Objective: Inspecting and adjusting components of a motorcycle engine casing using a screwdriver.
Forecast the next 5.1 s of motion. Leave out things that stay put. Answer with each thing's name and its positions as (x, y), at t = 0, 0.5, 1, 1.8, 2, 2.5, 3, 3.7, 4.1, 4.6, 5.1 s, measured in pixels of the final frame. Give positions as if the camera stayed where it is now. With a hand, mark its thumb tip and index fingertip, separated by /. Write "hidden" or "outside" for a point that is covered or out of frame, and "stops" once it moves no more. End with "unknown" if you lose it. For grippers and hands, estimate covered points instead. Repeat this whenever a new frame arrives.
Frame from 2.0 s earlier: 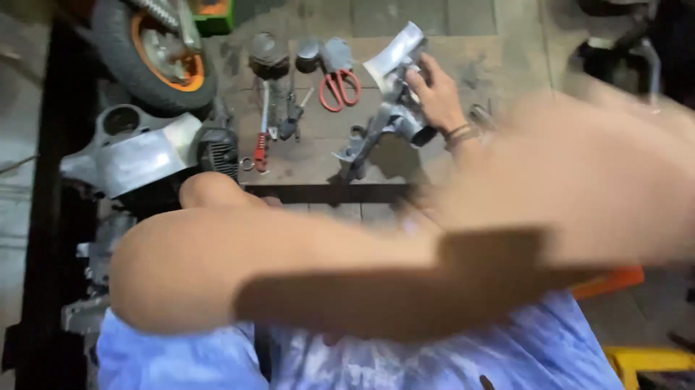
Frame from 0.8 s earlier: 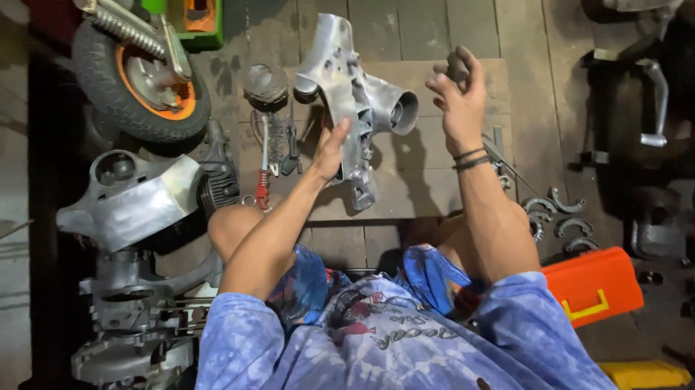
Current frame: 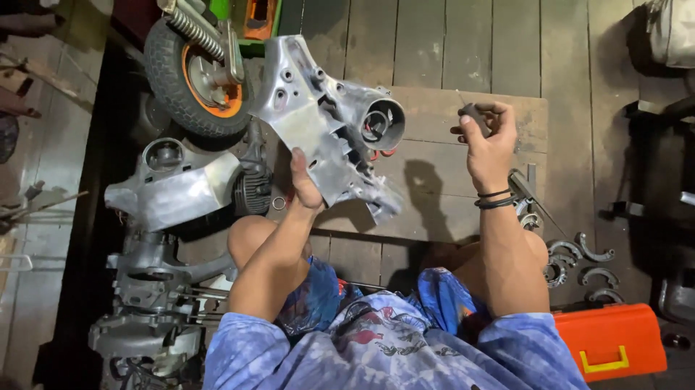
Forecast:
silver aluminium casing: (326, 128) (333, 143) (353, 153) (358, 147) (358, 149) (358, 141) (359, 142) (363, 142) (364, 144) (367, 143) (365, 149)
screwdriver with thick black handle: (476, 119) (462, 124) (471, 125) (437, 153) (440, 153) (441, 146) (438, 145) (445, 150) (444, 146) (440, 142) (476, 132)
left hand: (292, 152)/(327, 135) (278, 139)/(323, 123) (299, 139)/(339, 130) (317, 138)/(357, 134) (315, 140)/(355, 132) (328, 135)/(367, 132) (327, 142)/(366, 143) (327, 141)/(374, 138) (332, 147)/(375, 143) (336, 140)/(377, 140) (326, 144)/(364, 140)
right hand: (465, 117)/(480, 107) (453, 120)/(462, 109) (461, 121)/(476, 107) (428, 150)/(427, 142) (428, 146)/(427, 141) (429, 137)/(428, 135) (426, 133)/(426, 135) (435, 135)/(433, 139) (434, 132)/(431, 139) (432, 131)/(430, 140) (474, 131)/(471, 120)

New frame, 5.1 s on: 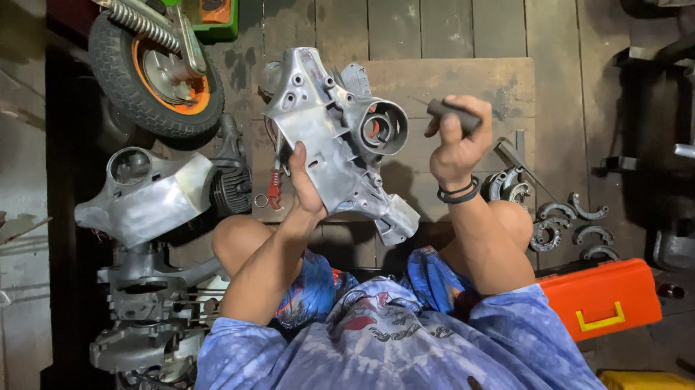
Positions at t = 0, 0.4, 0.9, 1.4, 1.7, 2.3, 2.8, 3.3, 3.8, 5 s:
silver aluminium casing: (337, 143) (348, 146) (374, 155) (385, 160) (386, 159) (385, 169) (385, 169) (385, 169) (385, 169) (386, 159)
screwdriver with thick black handle: (453, 114) (442, 100) (430, 124) (433, 135) (433, 133) (409, 140) (455, 118) (461, 151) (468, 132) (479, 125)
long thin screwdriver shaft: hidden hidden (308, 120) (308, 120) (308, 120) (308, 120) (308, 120) (308, 120) (309, 126) (442, 136)
left hand: (294, 142)/(336, 131) (307, 139)/(343, 129) (354, 123)/(370, 128) (367, 127)/(365, 147) (375, 129)/(369, 144) (389, 140)/(391, 136) (335, 141)/(332, 145) (313, 156)/(304, 143) (315, 138)/(307, 130) (375, 148)/(351, 130)
right hand: (450, 114)/(447, 100) (432, 100)/(438, 82) (418, 133)/(430, 109) (423, 153)/(432, 121) (429, 126)/(427, 119) (417, 139)/(409, 136) (449, 122)/(452, 114) (455, 158)/(466, 146) (452, 144)/(460, 130) (468, 123)/(470, 129)

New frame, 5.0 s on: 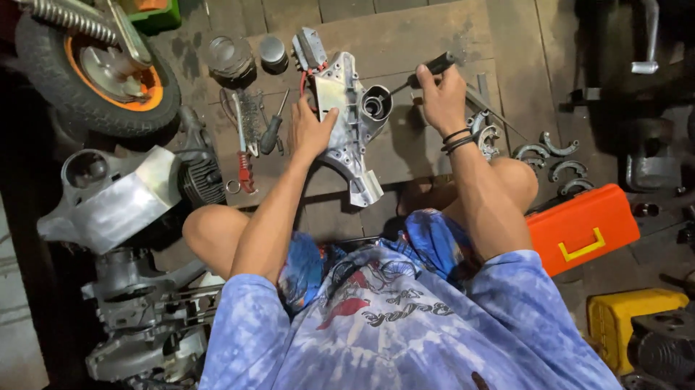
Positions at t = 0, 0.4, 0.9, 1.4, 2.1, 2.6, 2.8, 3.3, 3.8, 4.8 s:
screwdriver with thick black handle: (433, 68) (419, 72) (409, 67) (406, 62) (415, 64) (417, 68) (418, 68) (430, 65) (422, 78) (420, 76)
long thin screwdriver shaft: (400, 88) (395, 92) (391, 90) (392, 91) (393, 94) (394, 98) (394, 98) (396, 95) (393, 102) (392, 101)
right hand: (422, 68)/(425, 75) (407, 76)/(412, 78) (396, 79)/(399, 77) (395, 79)/(397, 75) (399, 79)/(407, 81) (401, 82)/(409, 82) (401, 83)/(408, 84) (408, 80)/(415, 80) (402, 86)/(410, 84) (401, 89)/(408, 87)

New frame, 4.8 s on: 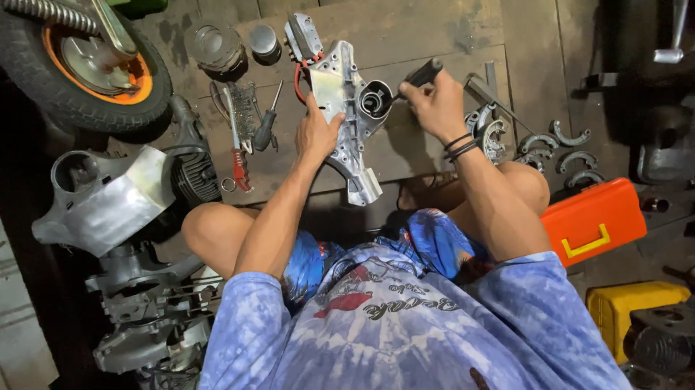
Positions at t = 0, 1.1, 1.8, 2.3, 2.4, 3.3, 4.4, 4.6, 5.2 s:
screwdriver with thick black handle: (422, 75) (416, 74) (417, 85) (414, 90) (413, 91) (420, 88) (422, 77) (418, 69) (421, 69)
right hand: (402, 89)/(410, 86) (404, 84)/(405, 80) (401, 91)/(398, 95) (393, 89)/(394, 92) (394, 90)/(394, 93) (398, 94)/(400, 95) (402, 88)/(398, 97) (400, 84)/(399, 96) (400, 83)/(404, 97)

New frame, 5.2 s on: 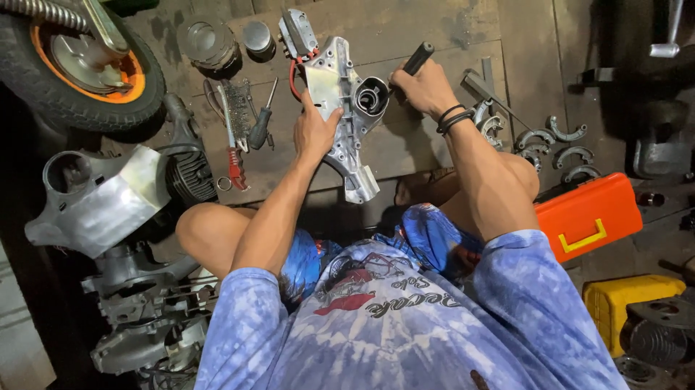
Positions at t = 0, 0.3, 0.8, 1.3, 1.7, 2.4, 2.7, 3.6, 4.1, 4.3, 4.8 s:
screwdriver with thick black handle: (417, 60) (417, 59) (411, 67) (420, 61) (417, 66) (433, 65) (423, 75) (413, 68) (406, 70) (409, 67) (408, 74)
right hand: (396, 74)/(401, 88) (396, 73)/(401, 89) (391, 79)/(398, 93) (395, 71)/(402, 89) (394, 75)/(397, 90) (405, 78)/(408, 80) (394, 87)/(398, 89) (389, 81)/(389, 85) (381, 89)/(382, 90) (385, 82)/(383, 84) (384, 87)/(383, 91)

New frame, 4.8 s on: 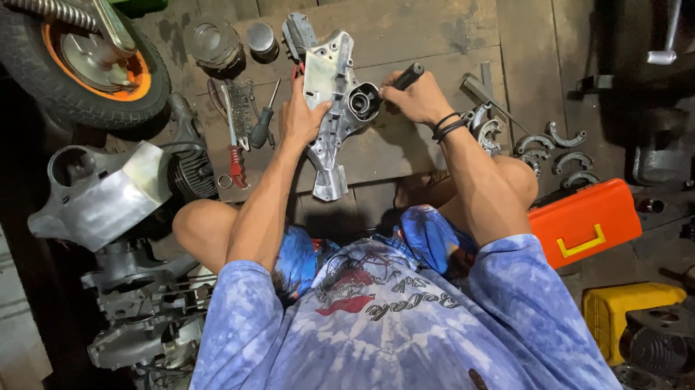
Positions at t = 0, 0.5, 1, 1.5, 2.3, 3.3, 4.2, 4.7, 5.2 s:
screwdriver with thick black handle: (407, 78) (413, 83) (414, 81) (406, 92) (420, 76) (421, 75) (414, 80) stops

